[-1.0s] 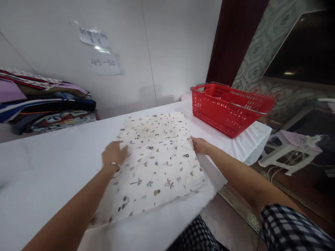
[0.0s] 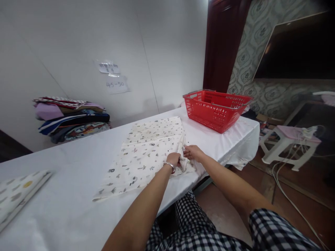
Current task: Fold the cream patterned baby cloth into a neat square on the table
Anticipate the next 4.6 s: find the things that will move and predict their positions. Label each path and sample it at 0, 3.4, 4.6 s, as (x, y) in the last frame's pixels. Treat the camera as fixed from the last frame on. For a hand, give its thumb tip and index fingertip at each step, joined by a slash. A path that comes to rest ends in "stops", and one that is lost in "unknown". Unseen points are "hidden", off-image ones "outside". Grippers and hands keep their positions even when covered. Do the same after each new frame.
right hand: (184, 147)/(185, 150) (192, 145)/(193, 148) (194, 166)/(190, 165)

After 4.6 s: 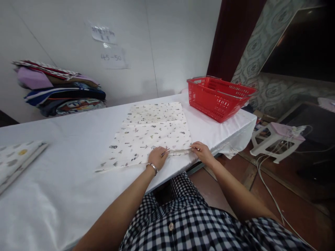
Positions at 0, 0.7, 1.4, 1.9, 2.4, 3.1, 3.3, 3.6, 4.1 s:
cream patterned baby cloth: (151, 131) (150, 131) (150, 131) (151, 131) (151, 132) (153, 130) (155, 131) (159, 132) (159, 131)
left hand: (168, 151)/(169, 152) (164, 154)/(168, 153) (165, 154)/(168, 153) (165, 154)/(167, 153) (166, 156)/(167, 153) (150, 161)/(152, 155) (133, 166)/(136, 159) (107, 174)/(111, 163) (102, 171)/(105, 165)

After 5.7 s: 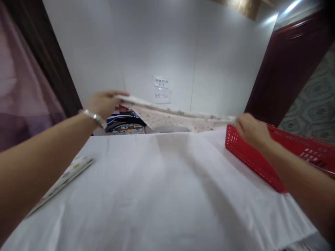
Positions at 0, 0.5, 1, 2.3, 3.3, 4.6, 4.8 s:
cream patterned baby cloth: (177, 120) (170, 174) (169, 183) (168, 171) (170, 173) (170, 173) (169, 177)
right hand: (236, 124)/(237, 125) (233, 208)/(227, 204) (239, 231)/(228, 224) (176, 150)/(179, 146) (182, 145)/(185, 142) (173, 150)/(175, 147) (190, 176)/(188, 169)

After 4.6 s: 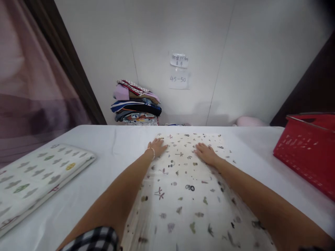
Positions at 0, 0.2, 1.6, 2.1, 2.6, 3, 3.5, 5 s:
cream patterned baby cloth: (189, 181) (191, 194) (201, 226) outside (190, 193) (190, 192) (190, 190) (178, 212)
left hand: (167, 146)/(163, 141) (154, 181)/(156, 167) outside unknown
right hand: (196, 151)/(196, 146) (227, 202)/(220, 184) outside unknown

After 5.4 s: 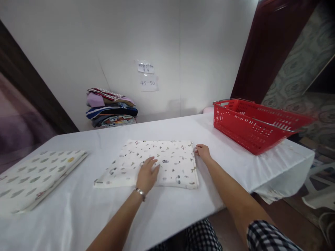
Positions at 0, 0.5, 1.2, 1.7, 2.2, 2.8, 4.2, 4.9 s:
left hand: (157, 165)/(157, 161) (187, 144)/(189, 139) (187, 143)/(190, 140) (186, 143)/(188, 139) (186, 143)/(189, 140) (187, 143)/(188, 141) (187, 135)/(187, 135) (189, 139)/(189, 137)
right hand: (196, 147)/(194, 147) (192, 143)/(190, 141) (192, 142)/(191, 140) (193, 143)/(191, 140) (193, 143)/(189, 140) (191, 141)/(190, 138) (190, 143)/(192, 142) (191, 139)/(191, 138)

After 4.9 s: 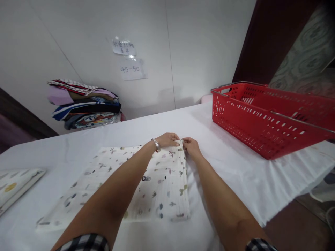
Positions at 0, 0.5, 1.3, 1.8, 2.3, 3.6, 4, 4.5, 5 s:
cream patterned baby cloth: (131, 181) (131, 181) (131, 181) (132, 181) (133, 179) outside outside outside (47, 92)
left hand: (179, 145)/(179, 141) (180, 144)/(179, 140) (179, 145)/(181, 143) (180, 144)/(180, 136) (190, 180)/(184, 174) outside outside unknown
right hand: (182, 144)/(182, 140) (184, 141)/(184, 138) (182, 142)/(184, 143) (182, 141)/(181, 137) (181, 142)/(179, 139) (199, 214)/(190, 191) (151, 214)/(155, 200) (106, 20)/(109, 36) outside

